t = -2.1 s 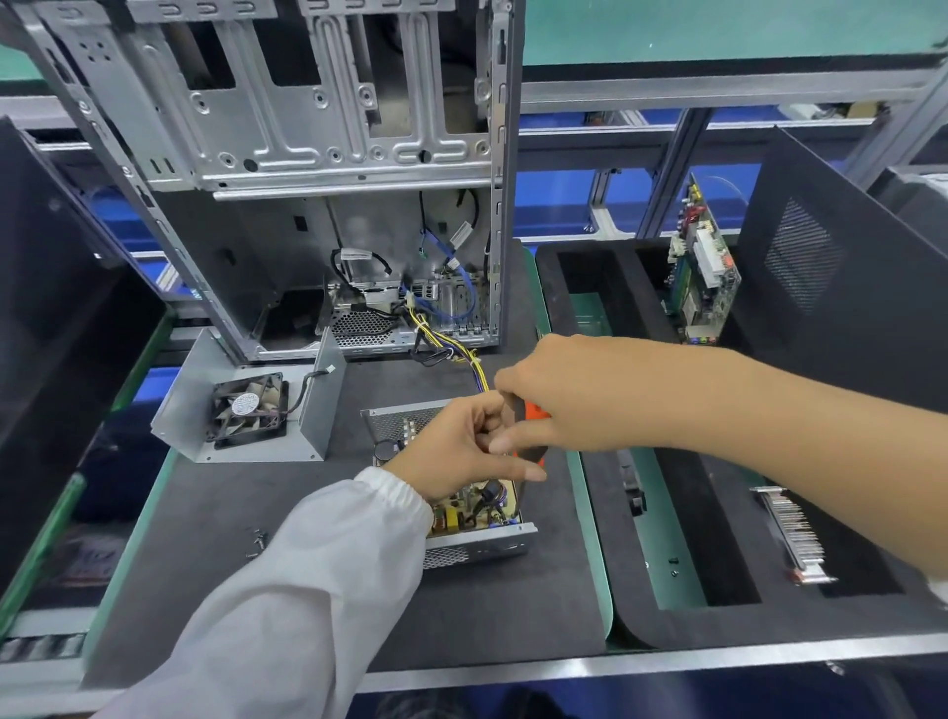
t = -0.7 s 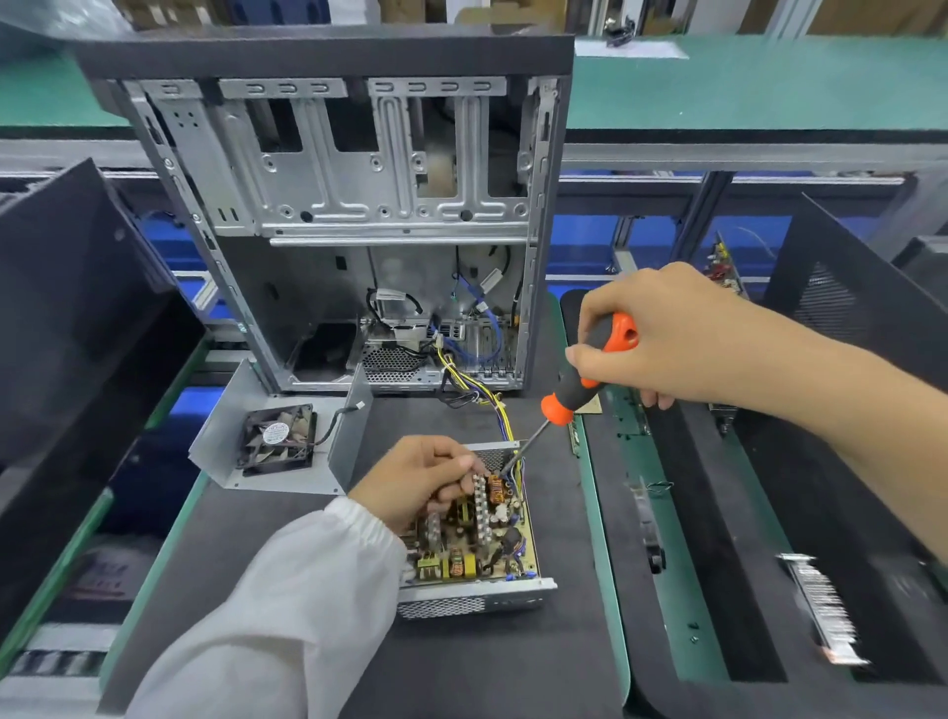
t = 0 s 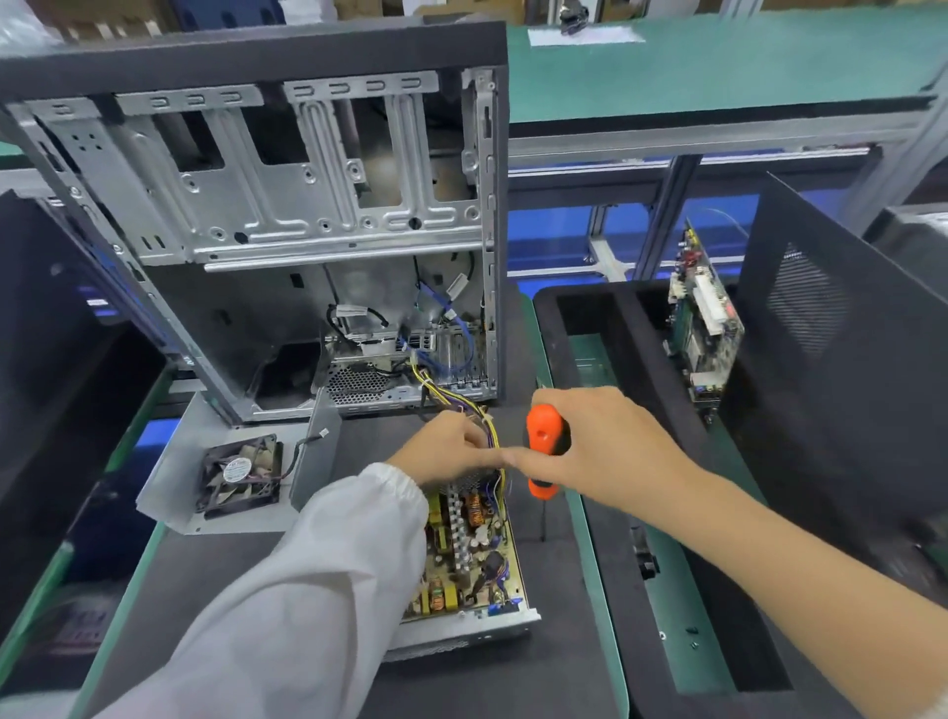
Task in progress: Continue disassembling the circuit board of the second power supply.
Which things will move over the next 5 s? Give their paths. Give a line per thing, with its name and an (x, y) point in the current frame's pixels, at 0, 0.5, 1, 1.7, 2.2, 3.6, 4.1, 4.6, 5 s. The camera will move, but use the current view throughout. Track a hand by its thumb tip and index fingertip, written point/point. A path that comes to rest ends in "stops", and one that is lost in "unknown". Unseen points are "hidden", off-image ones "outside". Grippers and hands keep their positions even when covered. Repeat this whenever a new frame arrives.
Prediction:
orange and black screwdriver: (544, 463) (568, 455) (564, 460) (555, 431) (550, 435) (502, 432) (488, 418) (497, 429) (492, 420)
left hand: (515, 456)/(469, 473) (511, 451)/(496, 466) (517, 465)/(481, 478) (443, 456)/(401, 499) (440, 455)/(401, 495) (450, 461)/(378, 489) (502, 469)/(508, 454) (509, 463)/(505, 451) (528, 469)/(512, 446)
right hand: (497, 451)/(557, 441) (537, 428)/(586, 445) (530, 434)/(581, 445) (531, 414)/(561, 426) (526, 419)/(556, 432) (471, 443)/(508, 436) (465, 451)/(494, 422) (472, 426)/(486, 392) (469, 407)/(495, 380)

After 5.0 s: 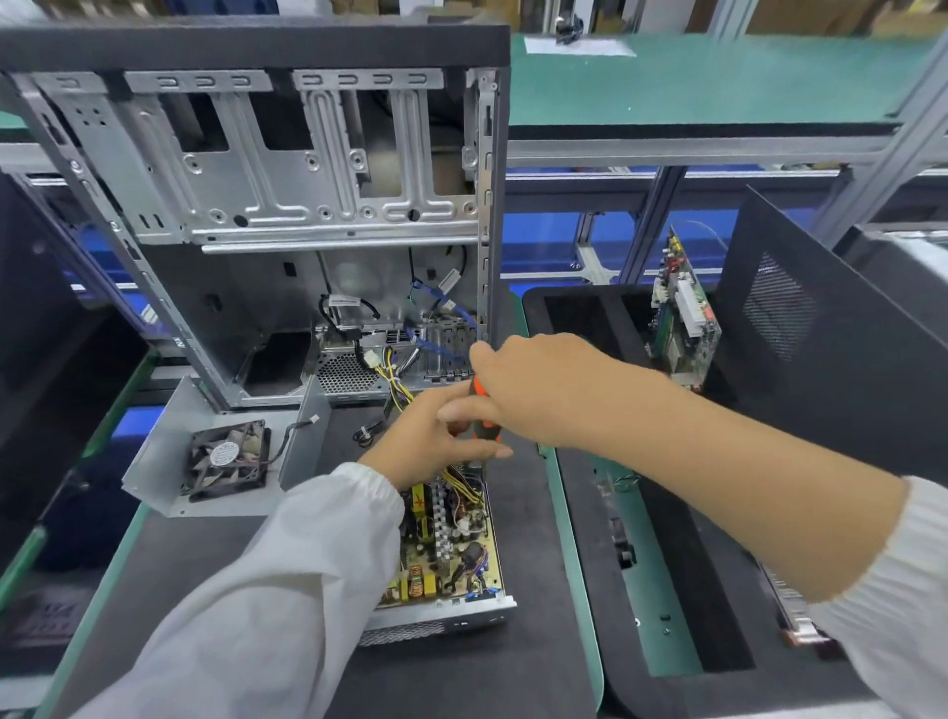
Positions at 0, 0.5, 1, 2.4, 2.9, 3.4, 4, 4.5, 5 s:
orange and black screwdriver: (483, 406) (477, 426) (485, 432) (467, 420) (467, 417) (466, 415) (487, 446) (523, 407) (578, 363)
left hand: (516, 455)/(500, 434) (492, 463)/(486, 450) (487, 460)/(452, 449) (483, 471)/(489, 446) (487, 468)/(481, 438) (487, 470)/(479, 443) (493, 472)/(490, 436) (450, 452)/(472, 438) (510, 471)/(510, 443)
right hand: (461, 393)/(486, 368) (461, 432)/(475, 402) (498, 427)/(462, 420) (431, 441)/(470, 397) unknown

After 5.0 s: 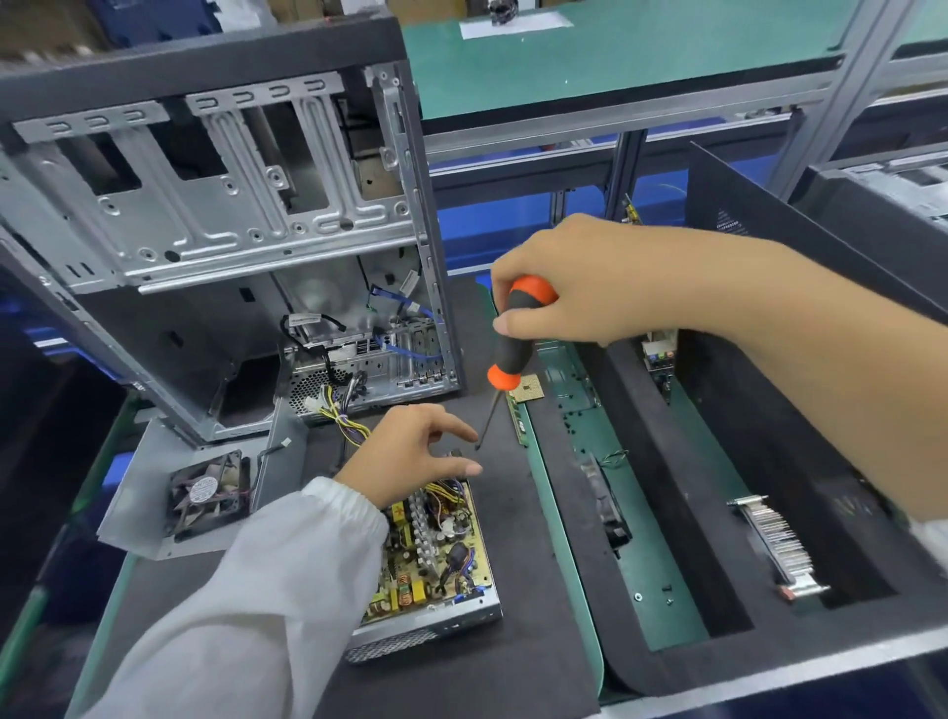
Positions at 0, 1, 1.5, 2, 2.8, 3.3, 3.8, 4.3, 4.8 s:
orange and black screwdriver: (511, 353) (491, 460) (471, 499) stops
power supply circuit board with wires: (422, 551) (422, 551) (422, 551) (422, 551) (422, 551) (422, 551) (422, 551) (405, 546) (403, 542)
handful of small screws: hidden hidden hidden hidden hidden (167, 587) (89, 697) stops
left hand: (483, 467)/(480, 439) (453, 493)/(423, 473) (445, 490)/(429, 472) (448, 487)/(426, 474) (386, 418)/(416, 424) (214, 528)/(242, 518) (152, 580)/(213, 578) (194, 567)/(224, 548) (345, 647)/(309, 659)
right hand: (487, 317)/(507, 325) (487, 479)/(506, 454) (469, 492)/(467, 492) (489, 515)/(486, 512) (405, 435)/(402, 429) (293, 517)/(276, 519) (334, 541)/(386, 489) (337, 522)/(383, 492) (368, 508)/(379, 532)

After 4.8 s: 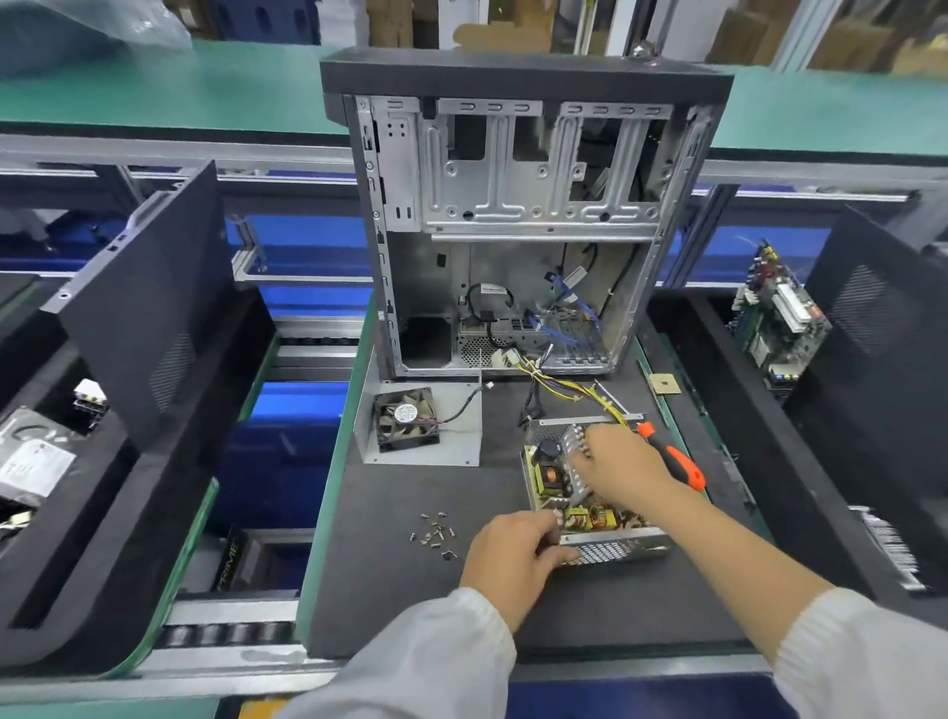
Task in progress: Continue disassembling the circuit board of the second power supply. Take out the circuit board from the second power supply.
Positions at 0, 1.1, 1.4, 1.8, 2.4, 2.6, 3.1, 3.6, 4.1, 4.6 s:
power supply circuit board with wires: (578, 486) (566, 425) (585, 426) (534, 421) (530, 379) (537, 369) (587, 369) (715, 370) (744, 374) (735, 456)
perforated metal power supply tray: (606, 543) (586, 506) (584, 502) (584, 504) (564, 496) (567, 490) (587, 483) (557, 437) (597, 425) (594, 433)
left hand: (575, 545)/(551, 548) (550, 518)/(509, 464) (546, 517)/(533, 521) (554, 519)/(540, 523) (533, 525)/(533, 518) (539, 527)/(535, 511) (551, 525)/(548, 510) (558, 471)/(549, 467) (544, 445)/(546, 440) (509, 387)/(525, 403)
right hand: (577, 447)/(597, 464) (573, 384)/(577, 406) (593, 377)/(581, 390) (560, 393)/(555, 411) (564, 376)/(549, 383) (572, 364)/(555, 363) (593, 324)/(601, 348) (709, 314)/(725, 336) (750, 323)/(766, 349) (723, 391)/(750, 404)

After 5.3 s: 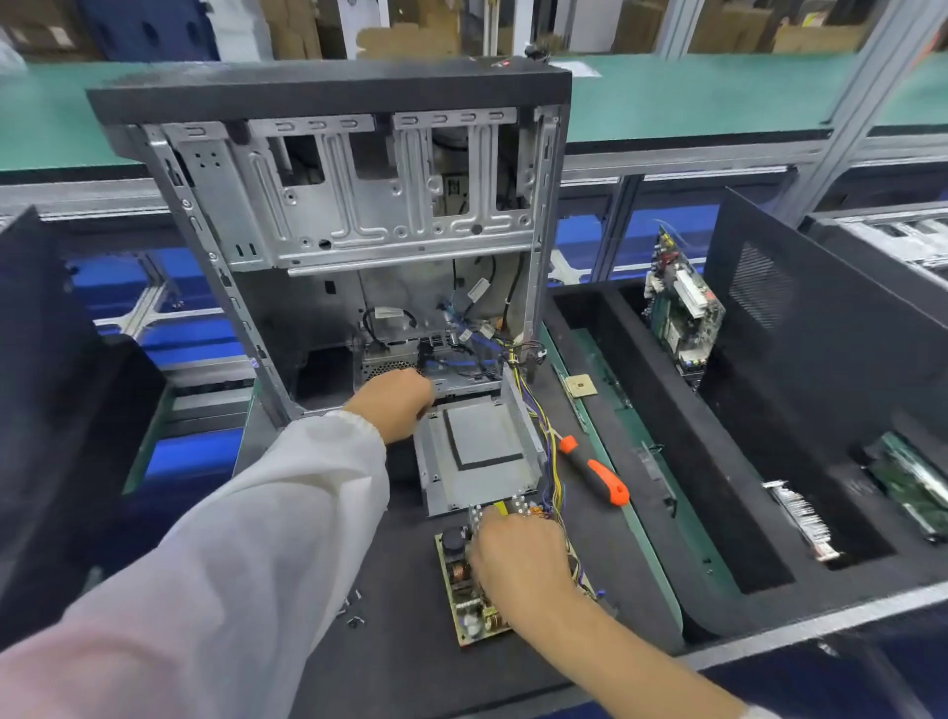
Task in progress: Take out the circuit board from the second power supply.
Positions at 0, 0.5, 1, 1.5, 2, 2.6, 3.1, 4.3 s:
orange and black screwdriver: (585, 464) (585, 464) (585, 464) (585, 464) (586, 464) (596, 457) (485, 418) outside
power supply circuit board with wires: (501, 574) (507, 562) (517, 549) stops
perforated metal power supply tray: (478, 448) (485, 445) (482, 441) (482, 448) (462, 438) stops
left hand: (398, 407)/(412, 419) (403, 399)/(416, 412) (428, 396)/(445, 387) (436, 412)/(445, 407) (377, 415)/(408, 423) (426, 437)/(447, 437) (511, 404)/(553, 405) outside
right hand: (495, 620)/(507, 574) (512, 604)/(506, 561) (523, 374)/(538, 398) (522, 394)/(508, 375) (584, 435)/(599, 440) (587, 452)/(609, 456) (508, 420)/(487, 392) outside

